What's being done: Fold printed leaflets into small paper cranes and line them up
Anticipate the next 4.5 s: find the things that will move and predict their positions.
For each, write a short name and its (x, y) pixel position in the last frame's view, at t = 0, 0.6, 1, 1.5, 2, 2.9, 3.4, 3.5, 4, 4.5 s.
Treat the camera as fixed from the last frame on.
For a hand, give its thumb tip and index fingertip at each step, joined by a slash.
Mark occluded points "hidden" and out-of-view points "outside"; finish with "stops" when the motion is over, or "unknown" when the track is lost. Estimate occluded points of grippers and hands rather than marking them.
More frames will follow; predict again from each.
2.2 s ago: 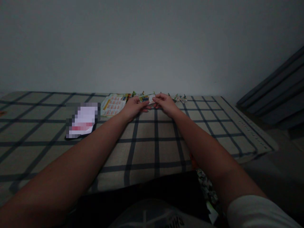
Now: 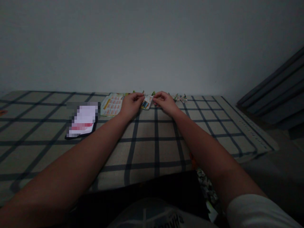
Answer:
left hand: (145, 98)/(145, 96) (145, 99)/(147, 99) (145, 99)/(147, 98) (146, 99)/(146, 97) (150, 102)/(148, 105) (148, 99)/(146, 102) (149, 97)/(147, 98) (149, 98)/(146, 99) (150, 101)/(147, 100) (152, 101)/(151, 103)
right hand: (151, 99)/(155, 98) (151, 101)/(152, 102) (151, 100)/(152, 98) (151, 98)/(152, 100) (150, 100)/(152, 102) stops

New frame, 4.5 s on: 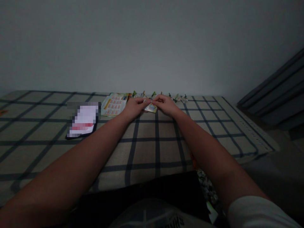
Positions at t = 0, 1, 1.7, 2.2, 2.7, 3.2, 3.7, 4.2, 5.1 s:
right hand: (151, 103)/(153, 103) (153, 98)/(155, 101) (150, 103)/(154, 94) (147, 110)/(150, 104) (151, 99)/(152, 102) (151, 100)/(152, 99) (152, 99)/(152, 101) stops

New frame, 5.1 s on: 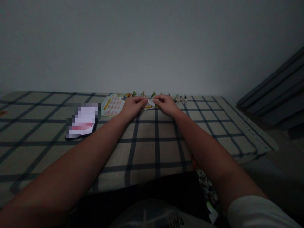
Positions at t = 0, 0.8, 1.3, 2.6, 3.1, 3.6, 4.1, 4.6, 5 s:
printed leaflet paper square: (150, 104) (150, 103) (153, 105) (152, 101) (152, 99) stops
right hand: (152, 101)/(151, 102) (150, 101)/(152, 102) (152, 102)/(158, 105) (149, 104)/(151, 105) (149, 104)/(151, 106) (148, 105)/(151, 107) (149, 106)/(151, 109) (149, 103)/(152, 106) (151, 101)/(151, 102)

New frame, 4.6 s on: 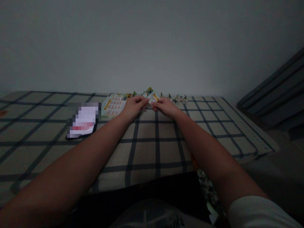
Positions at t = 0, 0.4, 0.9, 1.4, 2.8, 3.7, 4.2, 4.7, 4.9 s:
printed leaflet paper square: (151, 97) (152, 98) (150, 96) (147, 99) (146, 99) (152, 103) (152, 104) (151, 107) (150, 106)
left hand: (150, 99)/(147, 103) (151, 101)/(148, 105) (150, 99)/(148, 101) (145, 96)/(149, 99) (149, 97)/(147, 98) (150, 101)/(149, 101) stops
right hand: (150, 103)/(152, 107) (151, 101)/(151, 102) (149, 103)/(153, 100) (149, 107)/(151, 104) (150, 104)/(151, 104) (154, 97)/(154, 96) (154, 98)/(155, 98) (152, 100)/(154, 101) (151, 99)/(152, 101)

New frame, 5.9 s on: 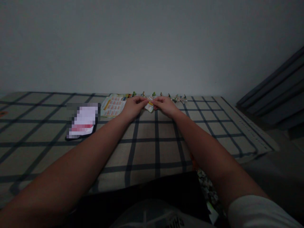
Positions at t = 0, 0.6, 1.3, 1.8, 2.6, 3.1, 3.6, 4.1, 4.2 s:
right hand: (150, 102)/(151, 105) (148, 105)/(151, 107) (148, 105)/(148, 105) (148, 104)/(151, 105) (150, 104)/(151, 104) (149, 104)/(153, 104) (149, 106)/(151, 106) (149, 108)/(150, 100) (149, 109)/(149, 102)

